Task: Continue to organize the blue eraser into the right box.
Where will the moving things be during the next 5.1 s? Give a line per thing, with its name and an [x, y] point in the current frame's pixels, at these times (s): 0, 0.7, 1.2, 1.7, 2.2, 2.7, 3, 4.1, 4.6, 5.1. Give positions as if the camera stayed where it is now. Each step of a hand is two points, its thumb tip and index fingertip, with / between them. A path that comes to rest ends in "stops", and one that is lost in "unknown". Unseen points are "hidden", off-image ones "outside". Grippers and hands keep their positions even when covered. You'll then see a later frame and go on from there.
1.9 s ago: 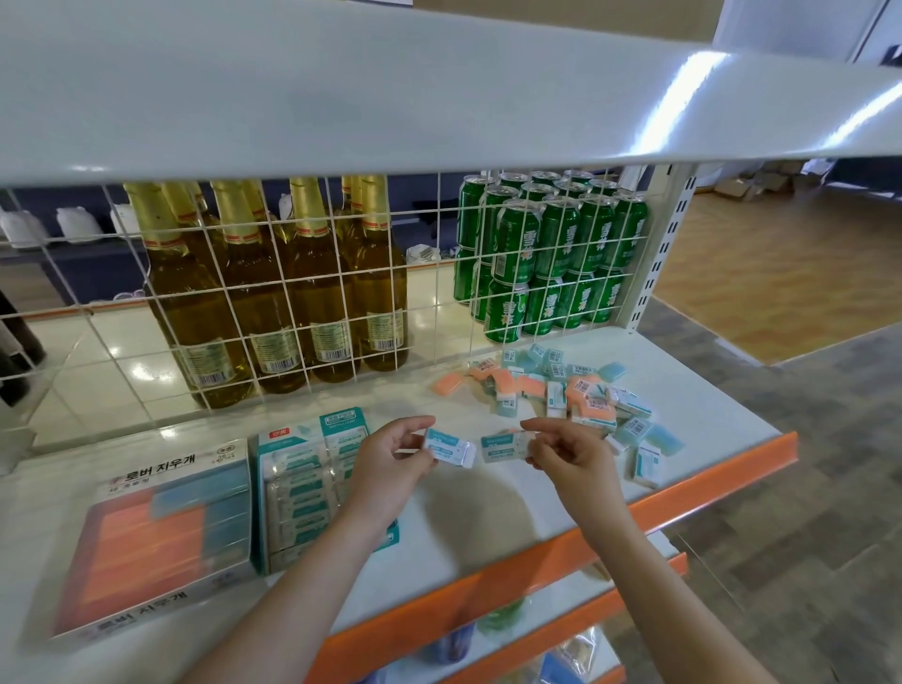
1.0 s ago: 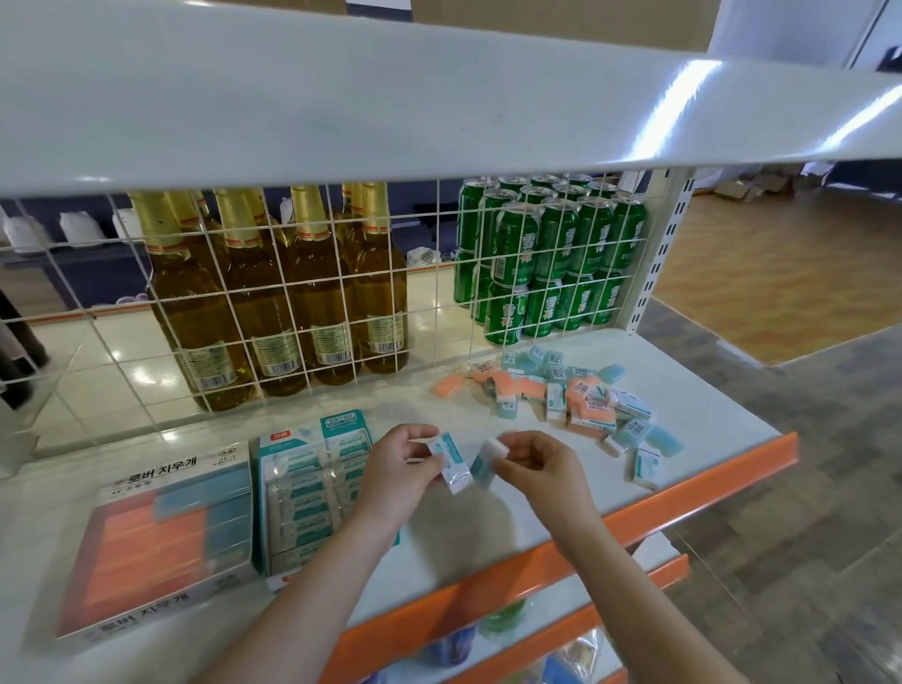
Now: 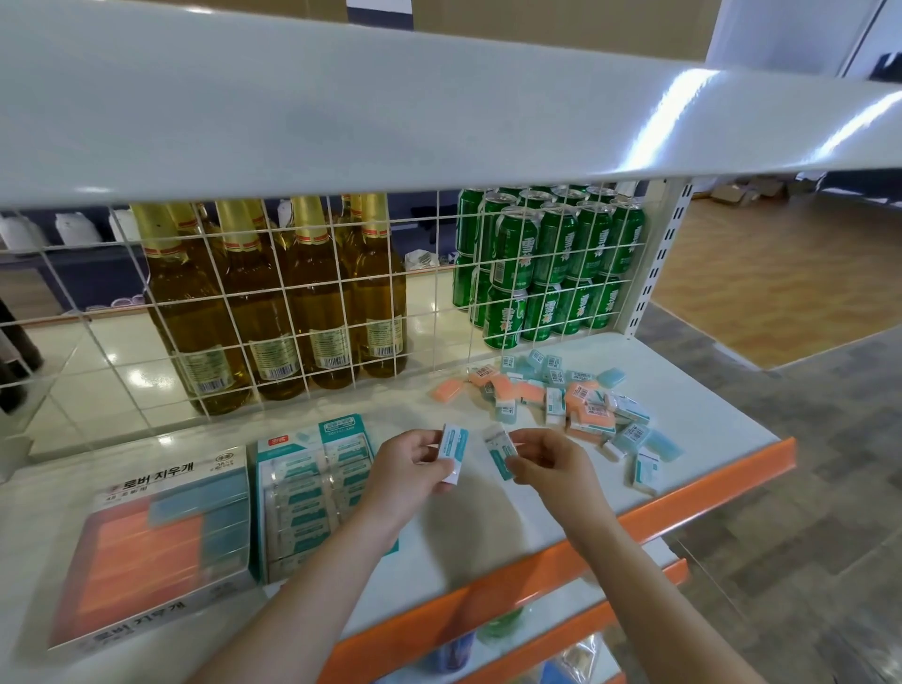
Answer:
white eraser in teal sleeve: [452, 453] [442, 454] [430, 458] [434, 454] [377, 447] [293, 468] [294, 468] [304, 479] hidden hidden
white eraser in teal sleeve: [503, 454] [498, 445] [494, 451] [490, 449] [469, 441] [374, 445] [358, 452] [355, 468] [353, 468] hidden
left hand: [450, 460]/[449, 433] [436, 456]/[435, 434] [402, 444]/[408, 424] [406, 455]/[406, 432] [358, 449]/[352, 431] [280, 463]/[272, 449] [277, 466]/[270, 451] [306, 477]/[309, 458] [309, 463]/[313, 441] [419, 441]/[425, 421]
right hand: [510, 457]/[507, 440] [507, 465]/[507, 436] [501, 471]/[501, 439] [499, 465]/[497, 438] [479, 452]/[477, 426] [382, 445]/[377, 425] [367, 453]/[363, 436] [355, 465]/[352, 453] [382, 442]/[379, 437] [506, 441]/[495, 434]

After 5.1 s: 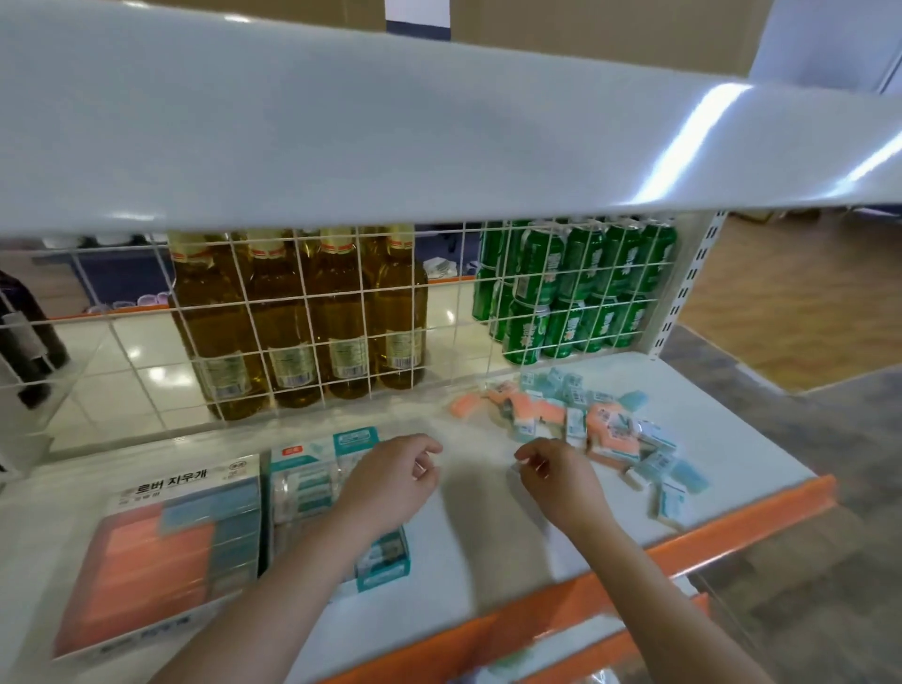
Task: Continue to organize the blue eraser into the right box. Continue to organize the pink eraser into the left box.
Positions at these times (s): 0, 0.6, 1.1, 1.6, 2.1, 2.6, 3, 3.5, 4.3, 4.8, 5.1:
blue eraser: [524, 429] [524, 429] [524, 429] [528, 426] [488, 445] [461, 443] [446, 442] [428, 458] [436, 474] [428, 473] [409, 478]
pink eraser: [539, 470] [545, 465] [586, 453] [599, 450] [557, 449] [523, 444] [501, 448] [490, 466] [478, 475] [472, 476] [462, 477]
left hand: [437, 460]/[443, 438] [486, 432]/[487, 424] [514, 428]/[501, 417] [532, 430]/[510, 402] [494, 445]/[471, 412] [451, 447]/[456, 433] [432, 446]/[447, 419] [419, 443]/[427, 430] [425, 464]/[430, 445] [421, 481]/[431, 450] [408, 483]/[412, 455]
right hand: [526, 464]/[514, 455] [536, 454]/[558, 478] [582, 463]/[582, 443] [597, 457]/[596, 442] [553, 455]/[557, 438] [522, 461]/[520, 438] [502, 462]/[499, 433] [495, 477]/[493, 451] [484, 485]/[480, 455] [478, 489]/[475, 456] [472, 484]/[468, 456]

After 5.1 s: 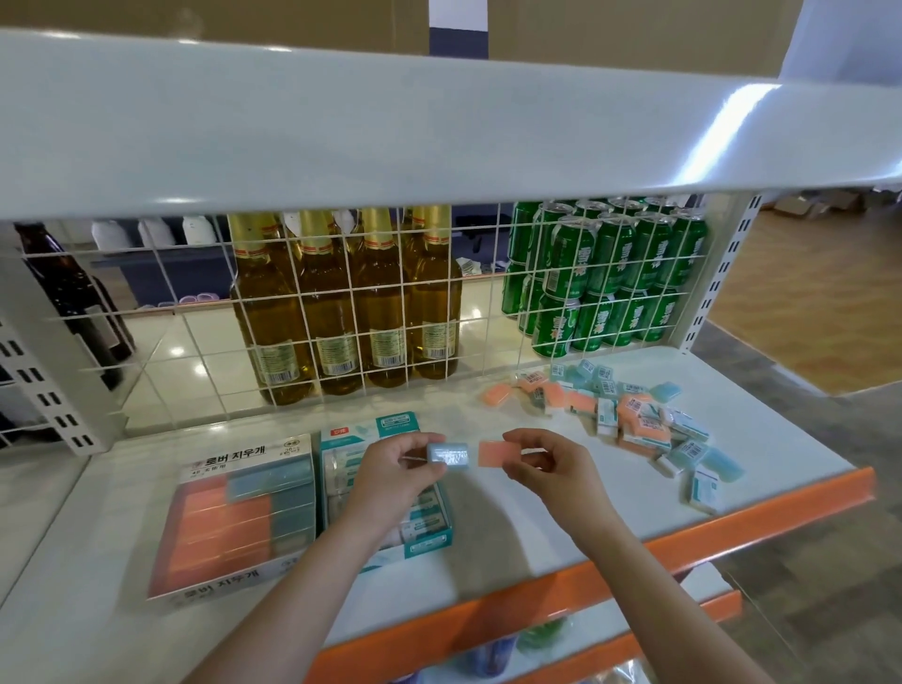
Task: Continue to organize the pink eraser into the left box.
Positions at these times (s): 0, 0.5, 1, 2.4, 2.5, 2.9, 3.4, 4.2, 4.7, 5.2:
blue eraser: [448, 454] [308, 474] [280, 532] [279, 475] [279, 475] hidden hidden hidden hidden hidden
pink eraser: [499, 453] [398, 465] [348, 493] [343, 490] [330, 492] [249, 502] [194, 494] [176, 502] [184, 500] [183, 498]
left hand: [447, 460]/[451, 434] [307, 467]/[312, 449] [271, 525]/[276, 507] [235, 513]/[252, 492] [205, 517]/[216, 488] [162, 537]/[175, 501] [160, 532]/[175, 484] [168, 531]/[180, 492] [173, 524]/[186, 486] [173, 517]/[180, 477]
right hand: [506, 463]/[502, 437] [411, 466]/[408, 445] [359, 488]/[360, 467] [352, 480]/[354, 462] [337, 482]/[339, 460] [261, 490]/[259, 488] [206, 488]/[206, 470] [203, 488]/[201, 481] [220, 488]/[216, 477] [216, 486]/[204, 467]

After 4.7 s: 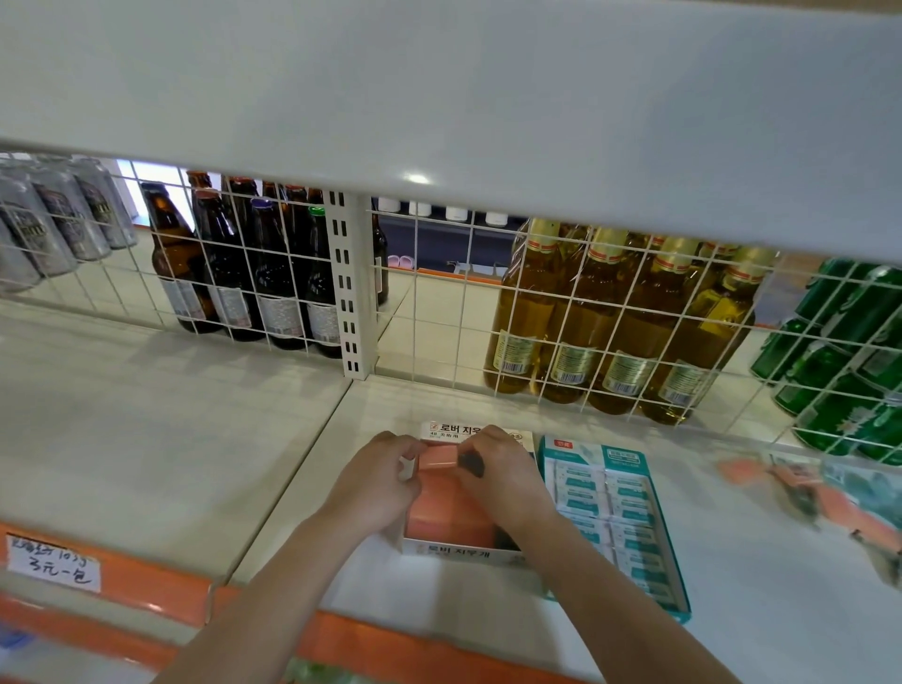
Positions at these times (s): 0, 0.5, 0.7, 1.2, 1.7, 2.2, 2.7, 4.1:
left hand: [416, 470]/[428, 440] [417, 464]/[426, 430] [415, 465]/[422, 430] [414, 466]/[421, 440] [414, 463]/[426, 433] [423, 452]/[431, 442] [412, 456]/[426, 431] [566, 464]/[568, 448]
right hand: [458, 456]/[454, 443] [456, 452]/[447, 430] [453, 449]/[449, 450] [457, 454]/[454, 457] [455, 450]/[447, 448] [449, 452]/[446, 450] [458, 447]/[455, 441] [633, 470]/[625, 456]

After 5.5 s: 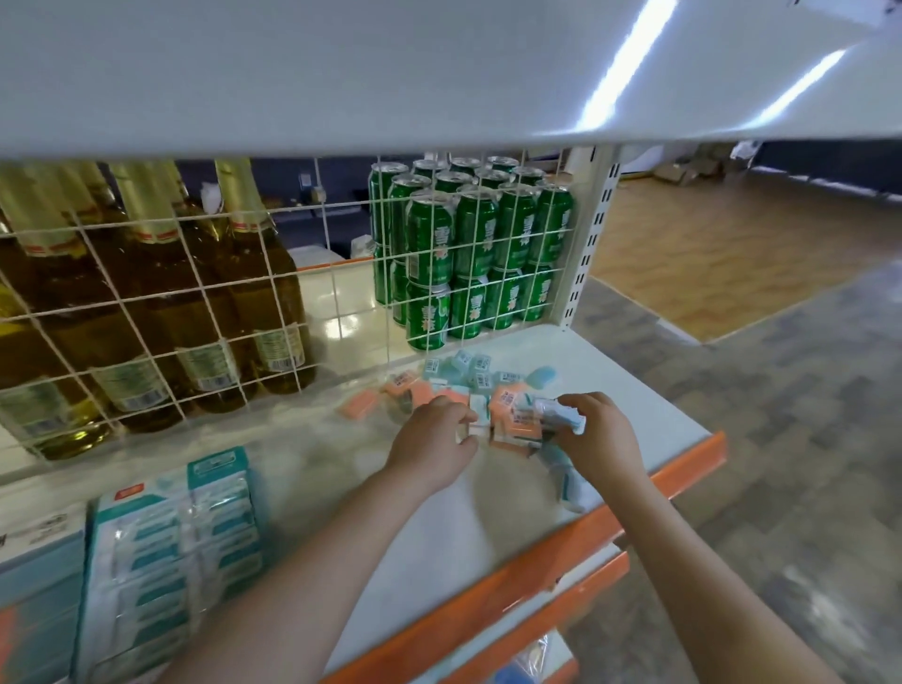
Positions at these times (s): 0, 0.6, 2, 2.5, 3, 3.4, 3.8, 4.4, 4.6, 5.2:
white eraser in teal sleeve: [575, 488] [575, 488] [536, 474] [480, 468] [411, 469] [378, 480] [360, 493] [357, 493] [354, 494] [331, 511]
white eraser in teal sleeve: [561, 415] [564, 410] [616, 453] [568, 455] [478, 470] [415, 481] [415, 499] [405, 508] [403, 501] [380, 507]
left hand: [474, 427]/[475, 406] [514, 432]/[515, 422] [555, 480]/[511, 453] [480, 476]/[474, 461] [397, 472]/[407, 449] [376, 477]/[369, 465] [341, 457]/[345, 497] [336, 502]/[347, 499] [329, 505]/[340, 492] [330, 470]/[330, 483]
right hand: [563, 431]/[559, 399] [573, 423]/[563, 429] [606, 455]/[603, 430] [565, 454]/[562, 424] [485, 462]/[483, 431] [454, 456]/[452, 449] [459, 464]/[449, 454] [460, 462]/[437, 456] [460, 458]/[435, 451] [445, 471]/[420, 453]

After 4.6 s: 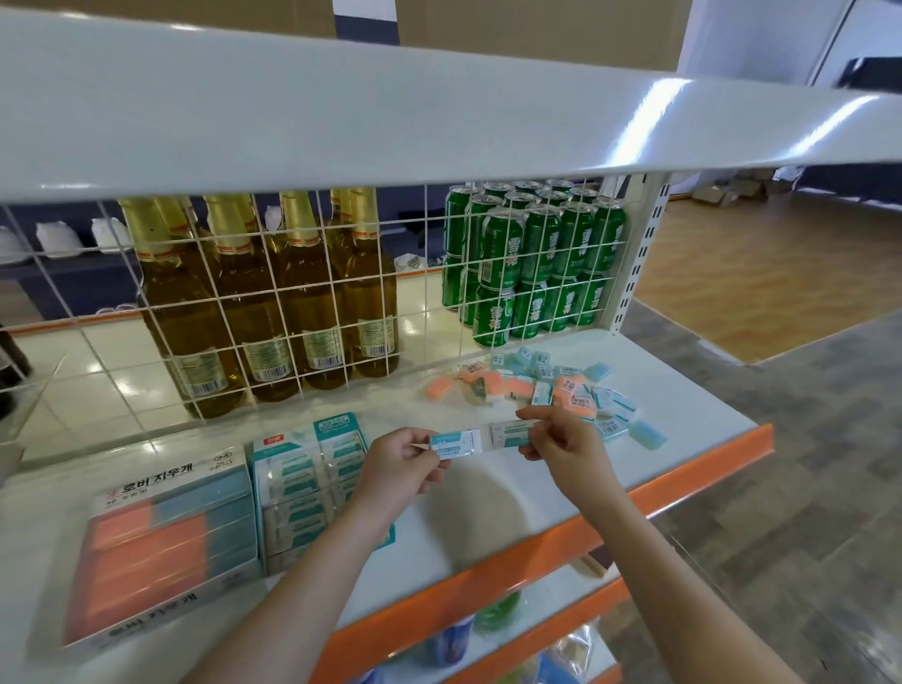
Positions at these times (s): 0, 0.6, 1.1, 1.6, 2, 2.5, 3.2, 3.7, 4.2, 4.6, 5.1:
white eraser in teal sleeve: [455, 444] [438, 456] [453, 450] [448, 446] [422, 449] [298, 470] [301, 498] [302, 504] [303, 501] [305, 501] hidden
white eraser in teal sleeve: [513, 433] [505, 429] [508, 429] [505, 433] [483, 432] [388, 447] [356, 482] [355, 484] [352, 486] [353, 485] hidden
left hand: [434, 453]/[446, 440] [436, 424]/[438, 434] [448, 456]/[455, 438] [432, 450]/[439, 426] [409, 449]/[414, 431] [288, 460]/[281, 448] [284, 482]/[277, 472] [305, 488]/[304, 461] [307, 495]/[302, 484] [304, 497]/[303, 486] [349, 453]/[351, 433]
right hand: [539, 422]/[517, 416] [528, 430]/[511, 412] [523, 447]/[512, 413] [519, 448]/[510, 417] [495, 449]/[488, 420] [405, 452]/[394, 431] [366, 471]/[356, 449] [354, 480]/[347, 453] [350, 475]/[342, 467] [352, 474]/[347, 469] [420, 437]/[407, 430]

